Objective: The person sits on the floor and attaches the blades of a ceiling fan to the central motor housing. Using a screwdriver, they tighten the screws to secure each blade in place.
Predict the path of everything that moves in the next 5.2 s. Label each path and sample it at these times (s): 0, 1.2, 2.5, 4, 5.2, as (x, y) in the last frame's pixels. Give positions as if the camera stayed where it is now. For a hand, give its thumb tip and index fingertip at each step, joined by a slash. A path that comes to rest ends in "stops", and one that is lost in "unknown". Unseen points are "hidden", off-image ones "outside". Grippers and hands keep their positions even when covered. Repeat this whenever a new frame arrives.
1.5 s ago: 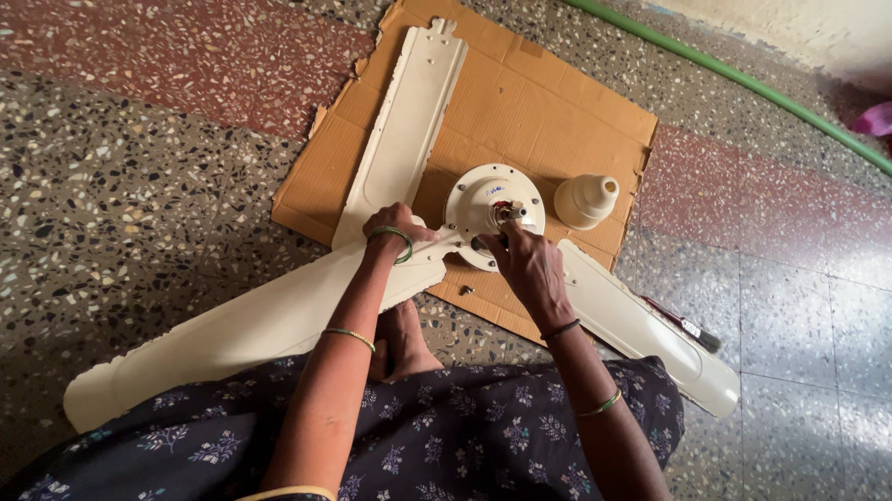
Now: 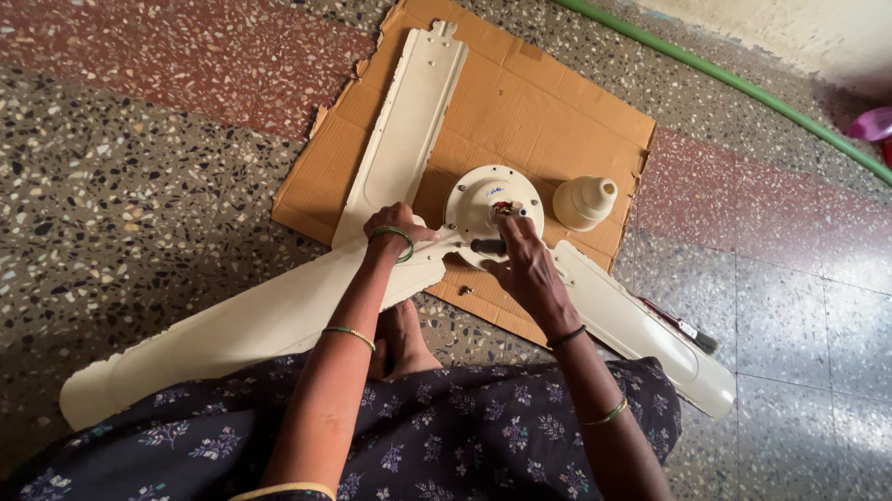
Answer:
dark-handled screwdriver: (486, 246) (485, 244) (480, 224) stops
right hand: (486, 250)/(496, 230) (486, 245)/(496, 236) (488, 230)/(492, 214) (477, 217)/(492, 210) (478, 220)/(500, 219)

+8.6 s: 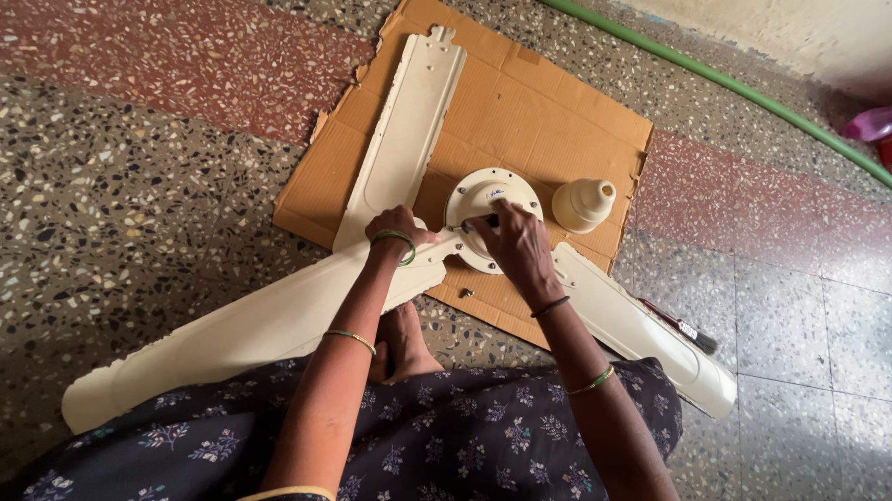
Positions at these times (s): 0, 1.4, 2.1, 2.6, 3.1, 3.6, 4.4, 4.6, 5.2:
dark-handled screwdriver: (475, 224) (474, 222) (485, 239) (481, 241) (480, 239) (485, 242) (482, 247) (481, 248) (493, 244)
right hand: (474, 225)/(490, 210) (480, 216)/(493, 222) (489, 241)/(494, 223) (480, 236)/(500, 234) (485, 237)/(499, 222) (494, 245)/(501, 225) (494, 247)/(494, 236) (488, 245)/(501, 240) (497, 247)/(504, 233)

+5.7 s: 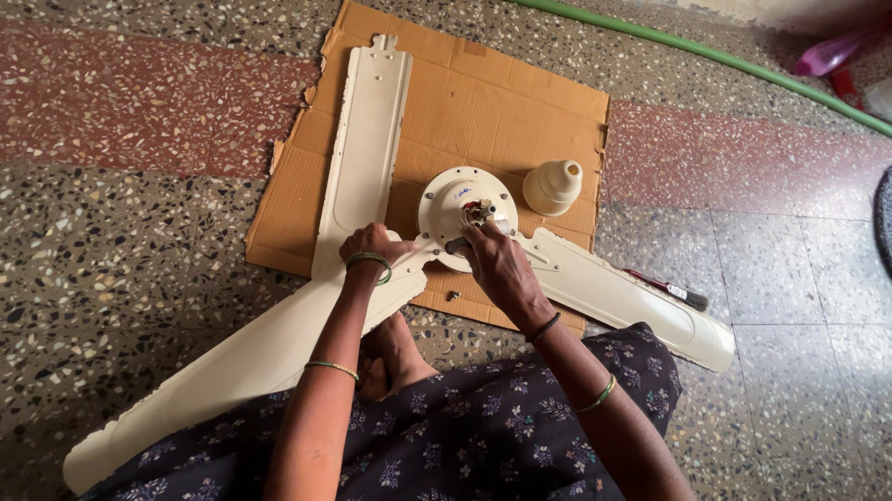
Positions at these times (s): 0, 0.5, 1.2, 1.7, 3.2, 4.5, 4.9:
dark-handled screwdriver: (456, 245) (453, 245) (452, 243) (452, 244) (443, 228) (441, 230) (512, 246)
right hand: (462, 250)/(466, 232) (461, 245)/(460, 232) (460, 244)/(456, 229) (462, 240)/(459, 231) (453, 230)/(448, 213) (445, 217)/(452, 223) (528, 246)/(528, 235)

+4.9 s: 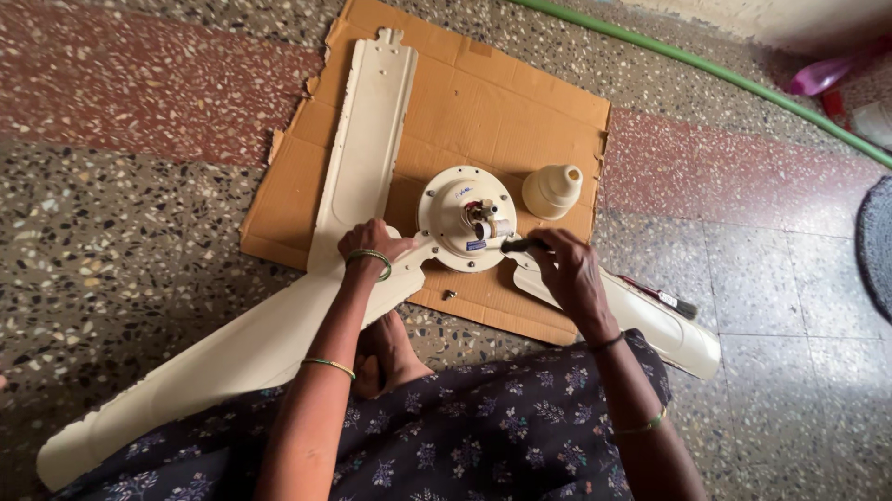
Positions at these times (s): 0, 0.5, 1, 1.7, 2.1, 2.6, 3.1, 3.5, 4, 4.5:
dark-handled screwdriver: (517, 246) (537, 250) (532, 247) (527, 247) (525, 246) (530, 248) (551, 232) (543, 233) (539, 232) (535, 234)
right hand: (533, 247)/(534, 236) (548, 252)/(548, 242) (543, 251)/(543, 239) (532, 243)/(545, 246) (529, 238)/(543, 246) (537, 249)/(542, 233) (560, 234)/(564, 221) (547, 238)/(553, 219) (542, 237)/(554, 226) (534, 235)/(542, 223)

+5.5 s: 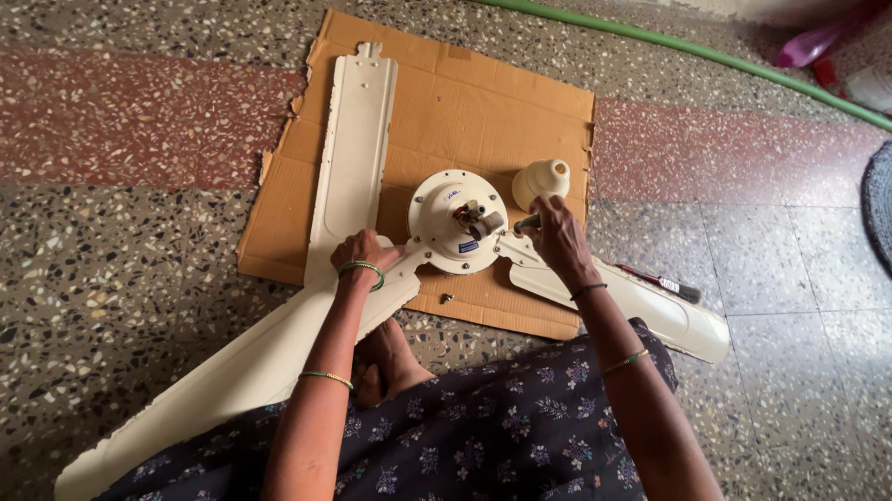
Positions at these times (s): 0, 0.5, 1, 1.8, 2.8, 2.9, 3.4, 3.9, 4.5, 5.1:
left hand: (410, 250)/(376, 246) (407, 254)/(378, 252) (406, 258)/(378, 256) (406, 257)/(374, 248) (401, 246)/(363, 237) stops
right hand: (524, 224)/(534, 208) (528, 229)/(530, 216) (531, 227)/(532, 214) (532, 238)/(534, 226) (531, 238)/(533, 227) (531, 237)/(530, 226) (534, 235)/(531, 231) (529, 236)/(535, 224) stops

